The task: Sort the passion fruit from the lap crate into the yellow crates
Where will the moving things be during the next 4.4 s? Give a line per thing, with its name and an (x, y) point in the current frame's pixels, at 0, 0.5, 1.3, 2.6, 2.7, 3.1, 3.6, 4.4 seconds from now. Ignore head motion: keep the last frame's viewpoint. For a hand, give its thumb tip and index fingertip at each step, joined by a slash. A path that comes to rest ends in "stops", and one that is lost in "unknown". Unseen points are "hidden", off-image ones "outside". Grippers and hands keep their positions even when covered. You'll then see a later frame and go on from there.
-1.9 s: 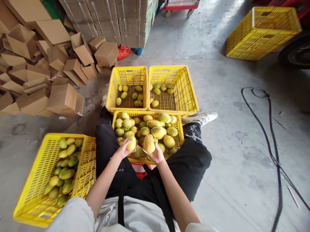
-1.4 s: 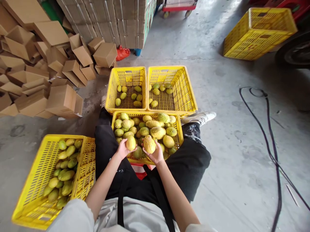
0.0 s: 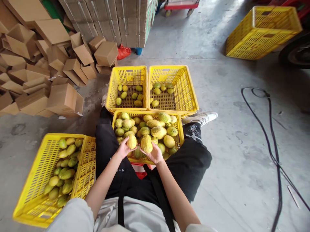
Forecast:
small yellow passion fruit: (131, 142) (130, 147) hidden (156, 90) stops
wrinkled yellow-orange passion fruit: (146, 144) (150, 145) (131, 101) stops
smooth yellow passion fruit: hidden hidden hidden hidden hidden hidden (144, 130) (138, 116)
right hand: (152, 142)/(148, 139) (154, 140)/(148, 139) (171, 153)/(169, 148) (160, 128)/(159, 126) unknown

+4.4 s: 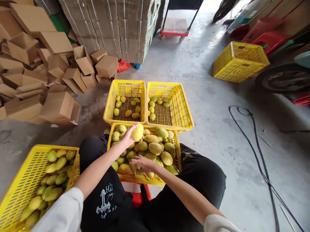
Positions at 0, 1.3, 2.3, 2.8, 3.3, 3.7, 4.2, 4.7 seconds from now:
smooth yellow passion fruit: (138, 133) (136, 136) (138, 137) (140, 137) (141, 138) (142, 139) (143, 139) (140, 136)
large green passion fruit: (134, 165) (171, 142) (163, 143) (160, 142) (163, 144) (160, 142) (161, 141) (161, 139)
left hand: (138, 123)/(142, 125) (133, 126)/(141, 128) (134, 129)/(142, 131) (136, 131)/(143, 131) (138, 129)/(146, 133) (137, 132)/(145, 132) (140, 130)/(149, 135) (135, 130)/(142, 130)
right hand: (136, 172)/(129, 165) (180, 134)/(167, 131) (170, 135)/(162, 134) (168, 137)/(161, 134) (170, 135)/(162, 134) (169, 139)/(160, 134) (167, 137)/(161, 133) (171, 138)/(163, 130)

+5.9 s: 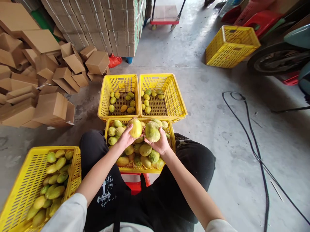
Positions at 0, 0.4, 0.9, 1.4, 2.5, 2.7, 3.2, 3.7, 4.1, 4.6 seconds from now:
left hand: (133, 123)/(136, 119) (132, 124)/(137, 120) (130, 121)/(138, 122) (134, 124)/(137, 119) (131, 122)/(136, 122) (131, 121)/(135, 120) (136, 124)/(137, 119) (133, 123)/(133, 116) (139, 128)/(141, 124) (135, 126)/(138, 122)
right hand: (157, 125)/(148, 125) (154, 127)/(148, 124) (159, 125)/(149, 123) (154, 127)/(147, 126) (158, 126)/(152, 123) (157, 126)/(152, 121) (151, 127)/(147, 124) (159, 125)/(153, 121) (155, 125)/(151, 124) (159, 125)/(155, 122)

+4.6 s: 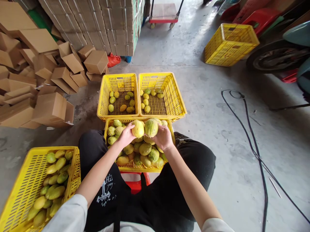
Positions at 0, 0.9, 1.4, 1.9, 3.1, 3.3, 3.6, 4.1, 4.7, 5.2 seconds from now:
right hand: (159, 125)/(155, 121) (154, 125)/(152, 121) (153, 124)/(149, 124) (155, 125)/(150, 122) (157, 123)/(151, 121) (157, 123)/(151, 123) (153, 125)/(148, 125) (159, 125)/(152, 122) (154, 126)/(153, 122) (162, 124)/(155, 120)

